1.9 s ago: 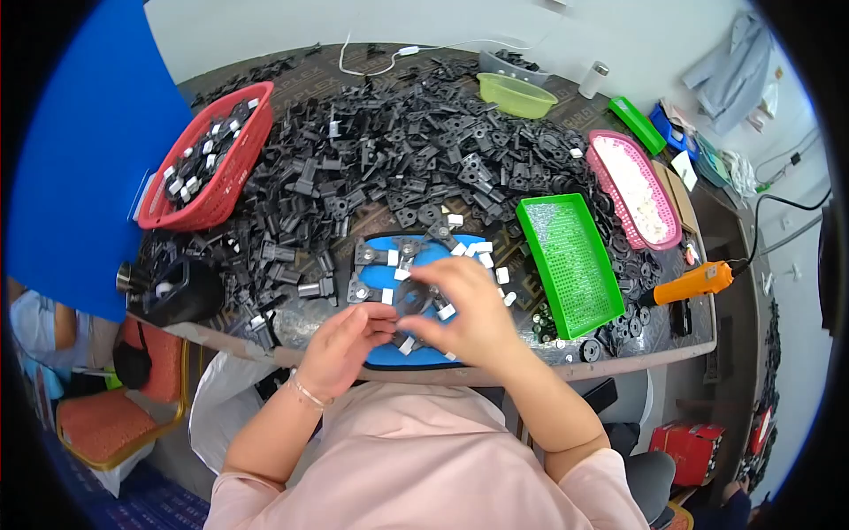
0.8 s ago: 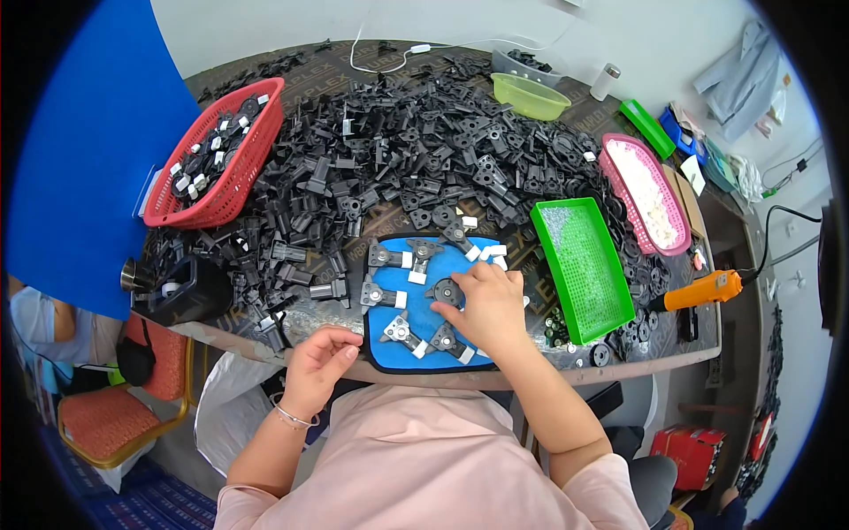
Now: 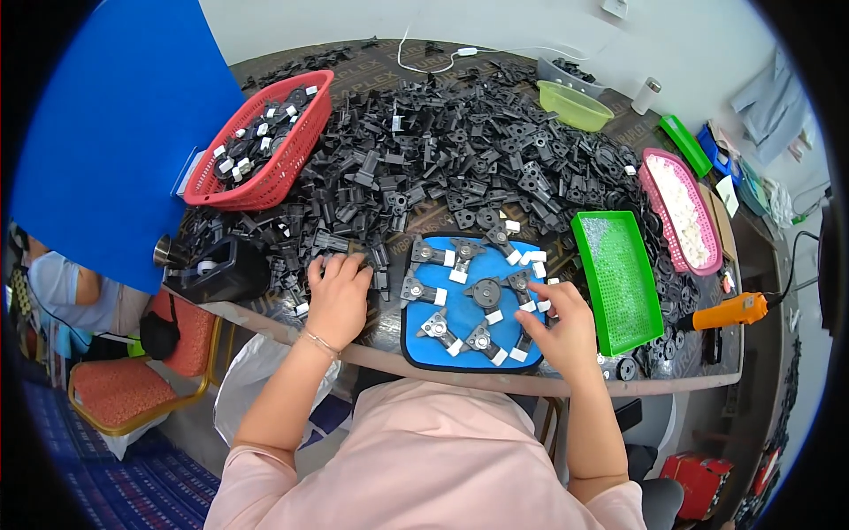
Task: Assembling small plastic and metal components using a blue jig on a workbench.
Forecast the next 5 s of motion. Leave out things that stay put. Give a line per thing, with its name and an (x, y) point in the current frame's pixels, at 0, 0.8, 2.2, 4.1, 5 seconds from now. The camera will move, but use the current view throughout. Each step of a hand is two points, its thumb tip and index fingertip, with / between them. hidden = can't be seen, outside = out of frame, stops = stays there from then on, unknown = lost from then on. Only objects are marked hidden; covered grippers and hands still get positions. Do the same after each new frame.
black round plastic disc: (627, 368) (630, 366) (537, 313) (522, 285) (524, 283)
left hand: (363, 297)/(370, 272) (369, 314)/(366, 289) (368, 313)/(367, 302) (373, 314)/(371, 307) (360, 307)/(359, 304)
right hand: (523, 318)/(536, 287) (609, 386)/(617, 372) (516, 322)/(547, 313) (521, 305)/(520, 270) (658, 360)/(677, 349)

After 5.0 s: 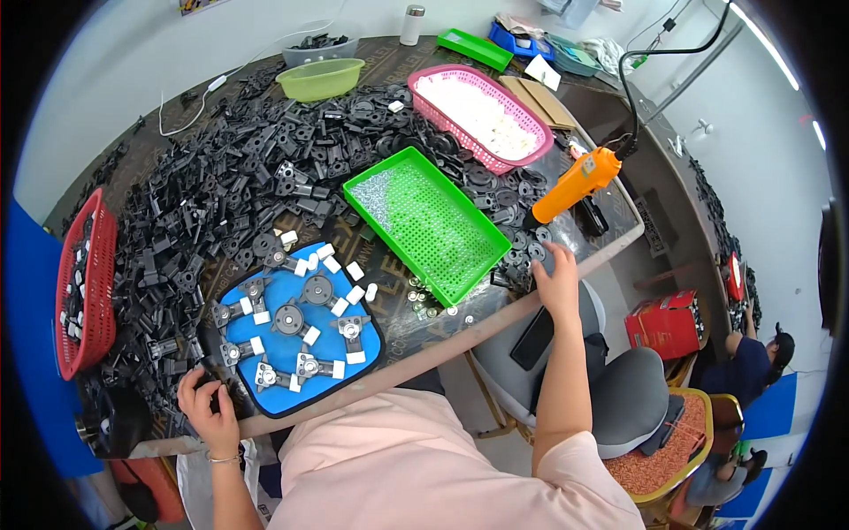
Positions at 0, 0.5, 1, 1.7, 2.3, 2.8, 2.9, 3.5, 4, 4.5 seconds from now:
black round plastic disc: hidden (523, 241) (519, 229) (525, 227) (586, 244) (329, 219) (319, 226) (281, 242) (245, 346) hidden
left hand: (219, 390)/(216, 388) (218, 389)/(214, 387) (221, 389)/(217, 387) (224, 390)/(218, 387) (228, 388)/(223, 387) (227, 391)/(221, 389) (228, 392)/(223, 390) (225, 390)/(216, 385) (247, 345)/(242, 336) (276, 358)/(273, 346)
right hand: (532, 265)/(547, 243) (510, 257)/(525, 229) (508, 241)/(523, 214) (518, 239)/(525, 214) (602, 249)/(589, 227) (337, 247)/(323, 218) (330, 243)/(314, 221) (288, 240)/(279, 222) (272, 356)/(251, 324) (282, 376)/(241, 354)

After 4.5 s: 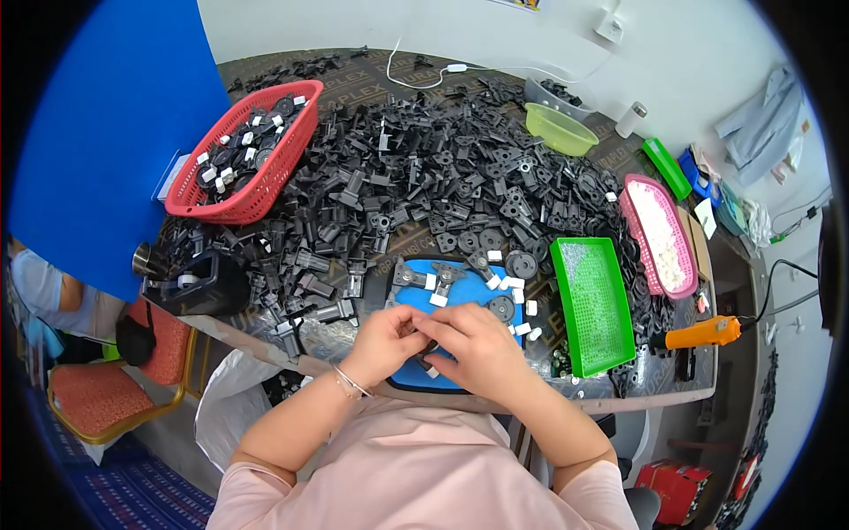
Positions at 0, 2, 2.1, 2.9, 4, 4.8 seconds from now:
black round plastic disc: (491, 240) (491, 240) (491, 240) (500, 233) (479, 264) (477, 266)
left hand: (430, 338)/(431, 327) (441, 301)/(440, 271) (442, 302)/(440, 272) (453, 280)/(446, 257) (432, 263)/(425, 250) (429, 269)/(424, 256)
right hand: (434, 357)/(422, 322) (514, 259)/(514, 241) (510, 256)/(508, 238) (496, 244)/(495, 229) (477, 280)/(489, 253) (475, 284)/(489, 255)

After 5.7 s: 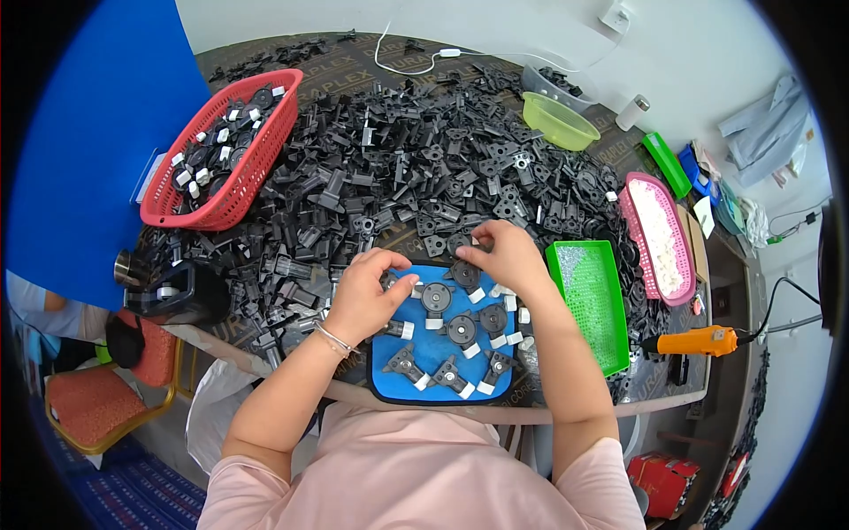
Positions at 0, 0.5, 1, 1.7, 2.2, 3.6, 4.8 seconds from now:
black round plastic disc: (459, 244) (454, 236) (384, 279) (396, 285) stops
left hand: (410, 280)/(404, 267) (390, 273)/(384, 260) (378, 281)/(380, 254) (356, 277)/(357, 258) (359, 283)/(357, 266) (354, 329)/(351, 314) (390, 327)/(399, 306)
right hand: (459, 258)/(477, 239) (448, 249)/(453, 234) (393, 300)/(390, 260) (402, 300)/(400, 266) (406, 295)/(403, 257) (401, 339)/(386, 305) (402, 347)/(398, 325)

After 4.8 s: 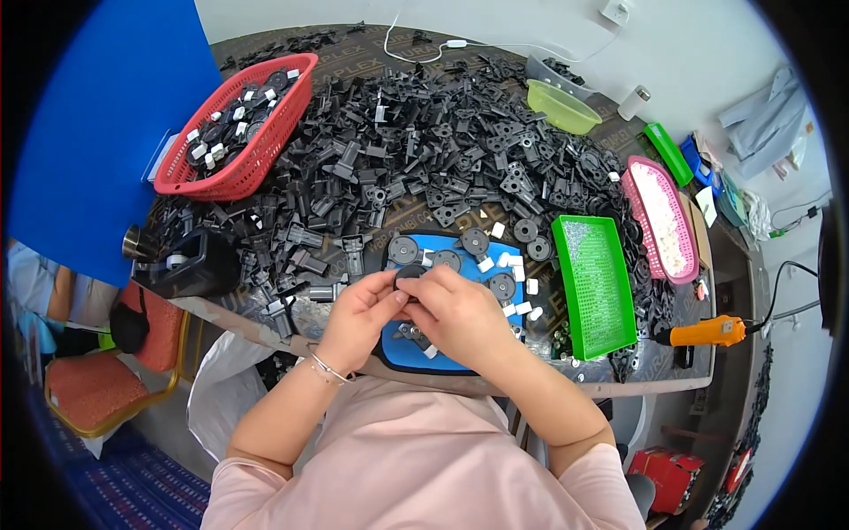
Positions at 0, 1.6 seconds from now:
black round plastic disc: (410, 278) (403, 337)
left hand: (400, 292)/(409, 273) (386, 340)/(378, 344)
right hand: (412, 311)/(409, 287) (408, 367)/(414, 331)

